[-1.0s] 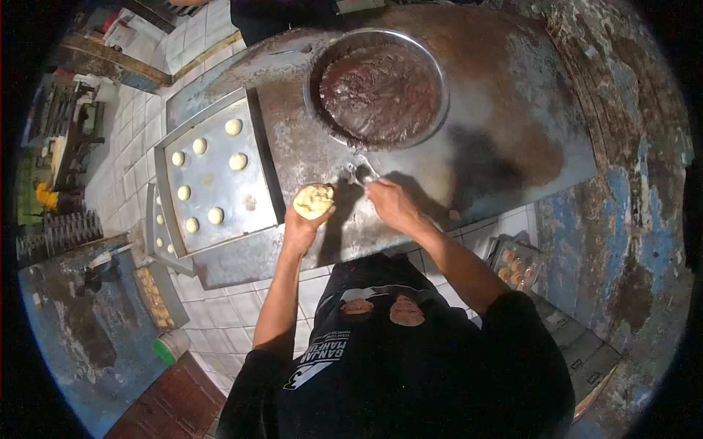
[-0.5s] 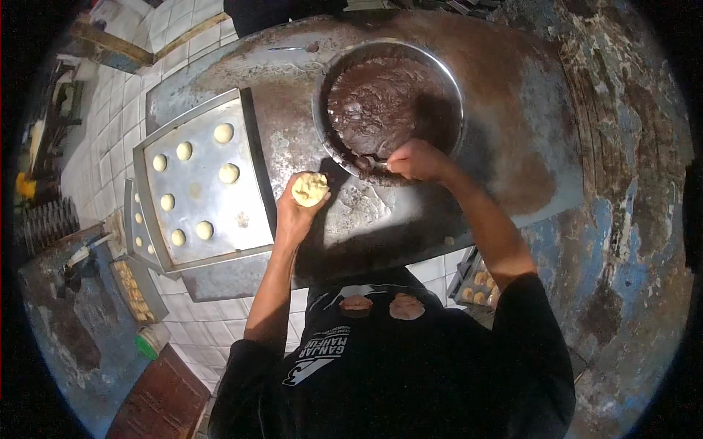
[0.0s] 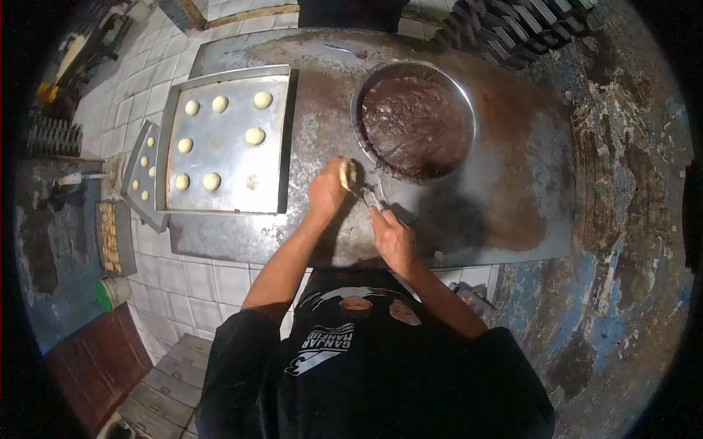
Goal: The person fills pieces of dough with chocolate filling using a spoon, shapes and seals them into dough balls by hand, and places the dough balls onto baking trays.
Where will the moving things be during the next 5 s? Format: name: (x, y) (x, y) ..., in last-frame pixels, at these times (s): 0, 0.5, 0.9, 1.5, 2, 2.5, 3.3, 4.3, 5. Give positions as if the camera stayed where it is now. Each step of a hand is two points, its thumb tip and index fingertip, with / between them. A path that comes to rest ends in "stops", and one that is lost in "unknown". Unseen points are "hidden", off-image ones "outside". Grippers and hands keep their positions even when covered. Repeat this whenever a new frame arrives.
pale yellow dough piece: (347, 175) (380, 244) (398, 297) (358, 338) (296, 296) (232, 243) (239, 176) (247, 175) (247, 175)
left hand: (344, 173)/(338, 160) (397, 263)/(389, 237) (423, 299)/(427, 285) (384, 340)/(381, 316) (267, 290)/(298, 266) (220, 238)/(234, 226) (186, 246)/(189, 237) (248, 356)/(249, 354) (168, 304)/(171, 298)
right hand: (376, 222)/(375, 211) (398, 274)/(386, 263) (422, 302)/(439, 286) (391, 326)/(402, 292) (289, 312)/(296, 288) (233, 237)/(228, 242) (230, 181)/(237, 164) (293, 261)/(296, 253) (248, 295)/(255, 287)

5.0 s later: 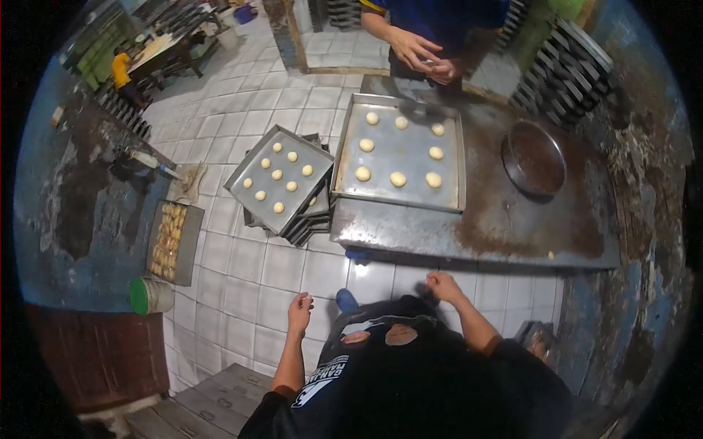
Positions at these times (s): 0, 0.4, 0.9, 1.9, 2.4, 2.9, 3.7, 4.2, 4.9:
pale yellow dough piece: (434, 180) (434, 180) (434, 180) (287, 187) (292, 185) stops
square metal baking tray: (400, 153) (400, 153) (401, 154) (266, 173) (274, 170) stops
left hand: (310, 295)/(309, 292) (290, 216)/(292, 215) (345, 166)/(336, 167) (219, 197)/(219, 203) (226, 209)/(220, 208) (226, 278)/(222, 279) (220, 268)/(221, 271) (209, 259)/(213, 260) (219, 272)/(222, 273)
right hand: (428, 282)/(429, 278) (436, 267)/(438, 264) (469, 184)/(473, 187) (304, 183)/(309, 184) (262, 166)/(266, 155) (258, 170)/(258, 160) (240, 161)/(247, 152) (226, 260)/(231, 254) (339, 345)/(341, 353)

